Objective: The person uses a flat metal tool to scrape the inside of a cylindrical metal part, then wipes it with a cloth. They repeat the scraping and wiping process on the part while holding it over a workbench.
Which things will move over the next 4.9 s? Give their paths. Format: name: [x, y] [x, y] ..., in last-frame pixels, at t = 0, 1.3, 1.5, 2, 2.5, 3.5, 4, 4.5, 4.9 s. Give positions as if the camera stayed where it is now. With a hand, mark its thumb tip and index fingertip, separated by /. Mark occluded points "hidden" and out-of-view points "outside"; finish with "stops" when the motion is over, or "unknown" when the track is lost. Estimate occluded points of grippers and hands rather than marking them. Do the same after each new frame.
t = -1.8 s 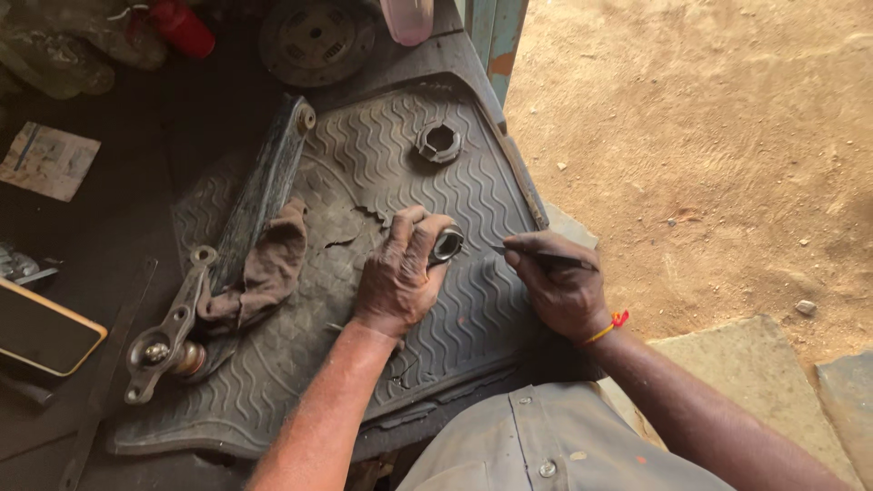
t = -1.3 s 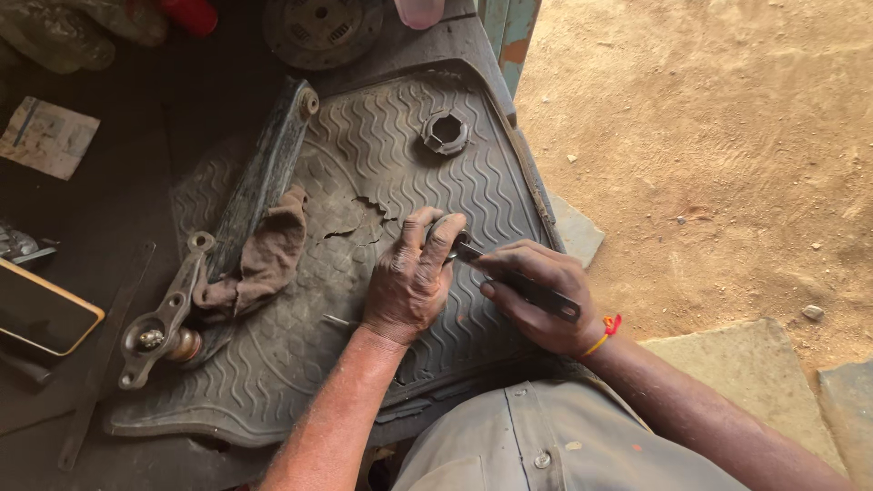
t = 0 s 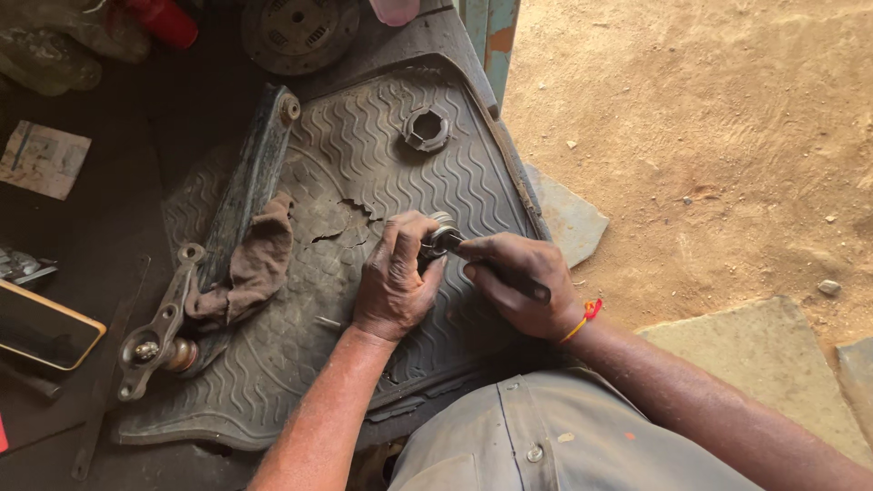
flat metal hacksaw blade: [499, 270] [502, 263] [500, 263] [485, 272] [495, 259] [477, 285] [487, 257] [489, 271] [488, 258]
left hand: [441, 256]/[435, 222] [435, 266]/[416, 237] [435, 267]/[415, 240] [437, 257]/[409, 231] [442, 263]/[420, 219] [434, 263]/[424, 222] [437, 272]/[429, 228] stops
right hand: [470, 269]/[465, 248] [467, 264]/[458, 246] [464, 265]/[458, 244] [462, 267]/[450, 243] [463, 262]/[454, 244] [449, 289]/[446, 260] [464, 250]/[474, 255] [463, 264]/[473, 264] [466, 259]/[469, 258]

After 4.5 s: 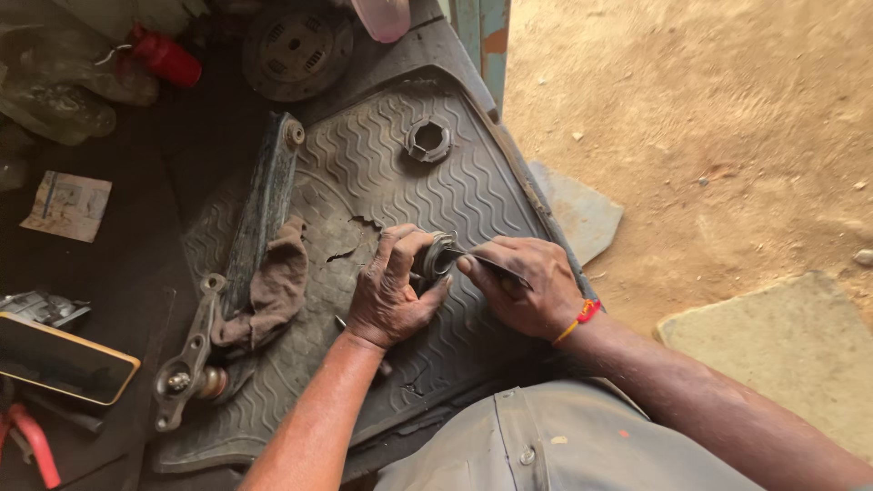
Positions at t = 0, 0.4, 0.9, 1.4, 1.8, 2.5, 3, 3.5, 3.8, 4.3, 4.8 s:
flat metal hacksaw blade: [491, 269] [489, 256] [485, 262] [496, 262] [492, 286] [488, 303] [483, 301] [480, 304] [488, 296] [476, 298] [474, 305]
left hand: [446, 278]/[429, 235] [447, 275]/[428, 231] [445, 274]/[424, 229] [446, 272]/[422, 231] [431, 274]/[415, 232] [429, 272]/[424, 227] [436, 270]/[421, 225] stops
right hand: [464, 265]/[475, 264] [466, 260]/[471, 258] [457, 263]/[463, 258] [470, 266]/[474, 266] [471, 290]/[470, 273] [475, 310]/[449, 279] [479, 306]/[453, 278] [470, 300]/[446, 272] [481, 301]/[453, 273] [473, 304]/[447, 271] [483, 310]/[447, 276]

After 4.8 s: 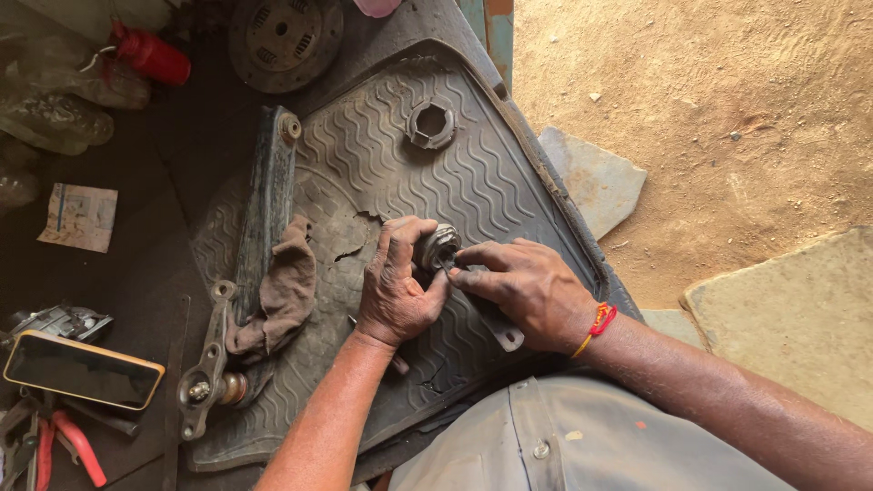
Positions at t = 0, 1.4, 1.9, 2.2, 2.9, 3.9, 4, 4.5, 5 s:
cylindrical metal bearing with wire clip: [436, 248] [436, 252] [438, 254] [440, 248] [434, 245] [438, 226] [439, 221] [449, 219] [446, 230]
flat metal hacksaw blade: [483, 306] [483, 314] [484, 312] [484, 308] [512, 279] [536, 276] [522, 252] [568, 206] [517, 227]
left hand: [447, 268]/[429, 224] [445, 272]/[426, 226] [444, 274]/[428, 225] [444, 270]/[432, 216] [440, 270]/[428, 217] [451, 252]/[435, 192] [455, 246]/[435, 188] [468, 241]/[433, 192] [468, 259]/[435, 201]
right hand: [492, 310]/[453, 277] [486, 306]/[450, 288] [487, 309]/[456, 294] [479, 303]/[458, 281] [489, 283]/[484, 260] [539, 280]/[549, 250] [522, 267]/[531, 238] [561, 196]/[536, 165] [530, 238]/[518, 223]

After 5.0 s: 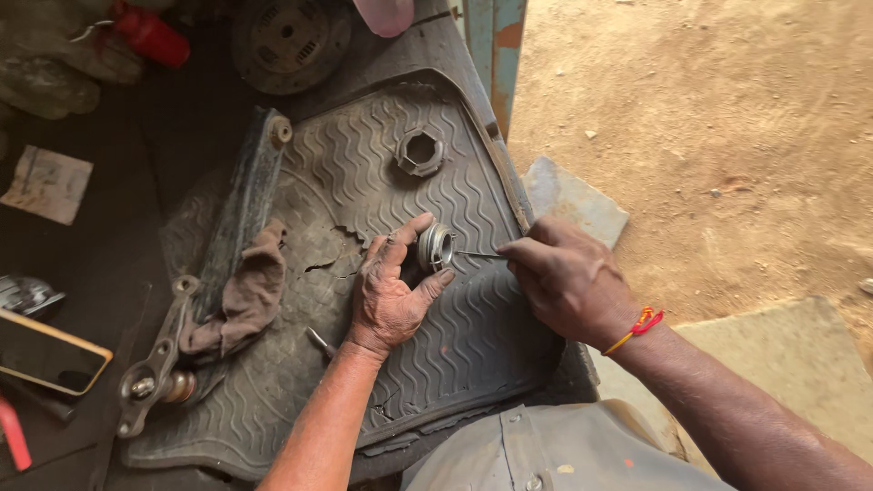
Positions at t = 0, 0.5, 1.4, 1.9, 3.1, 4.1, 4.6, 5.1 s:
cylindrical metal bearing with wire clip: [432, 248] [436, 255] [430, 257] [427, 259] [430, 284] [437, 274] stops
flat metal hacksaw blade: [502, 256] [464, 245] [465, 245] [462, 252] [456, 282] [479, 286] [504, 295] [509, 224]
left hand: [450, 280]/[426, 219] [452, 287]/[435, 227] [448, 284]/[424, 233] [444, 284]/[420, 236] [440, 314]/[421, 258] [438, 291]/[426, 253] [441, 288]/[425, 249] [445, 295]/[424, 249]
right hand: [513, 268]/[504, 252] [485, 259]/[474, 240] [488, 244]/[490, 248] [484, 251]/[491, 258] [483, 300]/[477, 286] [494, 300]/[470, 276] [522, 305]/[507, 276] [489, 240]/[492, 223]

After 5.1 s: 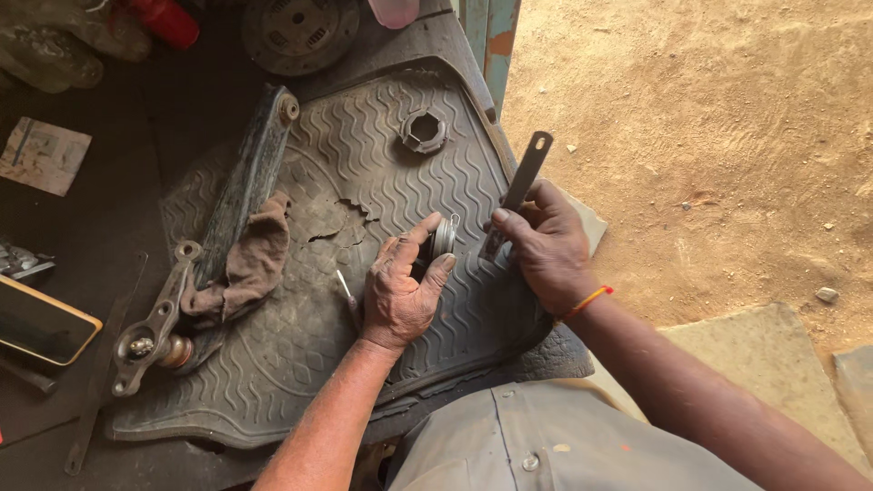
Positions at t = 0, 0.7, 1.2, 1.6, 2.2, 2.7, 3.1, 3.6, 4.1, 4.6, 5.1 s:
flat metal hacksaw blade: [516, 196] [506, 292] [499, 279] [503, 291] [499, 296] [500, 281] [559, 255] [552, 245] [531, 266] [516, 283] [512, 280]
right hand: [496, 211]/[499, 196] [489, 276]/[489, 267] [488, 266]/[486, 256] [491, 271]/[487, 262] [490, 282]/[483, 270] [496, 264]/[485, 257] [507, 251]/[502, 239] [511, 246]/[503, 239] [489, 258]/[501, 246] [470, 261]/[483, 249] [467, 258]/[479, 250]

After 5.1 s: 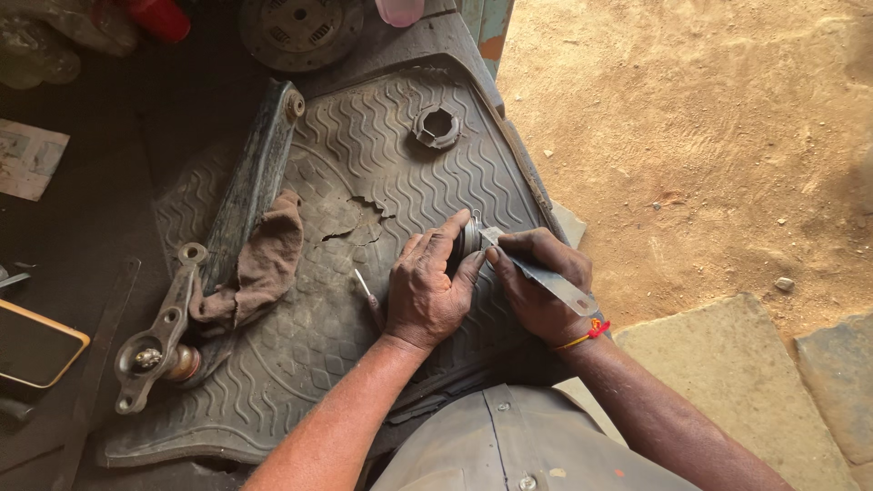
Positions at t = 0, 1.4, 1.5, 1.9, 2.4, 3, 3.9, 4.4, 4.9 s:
cylindrical metal bearing with wire clip: [468, 239] [457, 238] [456, 236] [459, 238] [462, 234] [467, 236] [466, 246] [464, 244] [453, 250]
flat metal hacksaw blade: [539, 273] [553, 261] [553, 261] [547, 264] [535, 284] [536, 281] [541, 256] [545, 264] [531, 298]
left hand: [483, 254]/[462, 213] [452, 241]/[445, 206] [451, 242]/[446, 206] [452, 243]/[451, 207] [453, 241]/[454, 208] [459, 241]/[460, 209] [454, 253]/[461, 220] [454, 252]/[456, 223] [450, 243]/[456, 223]
right hand: [492, 251]/[504, 243] [505, 244]/[516, 229] [503, 244]/[514, 229] [498, 252]/[506, 227] [492, 272]/[494, 249] [494, 267]/[498, 240] [503, 243]/[505, 230] [505, 257]/[503, 240] [488, 288]/[485, 268]

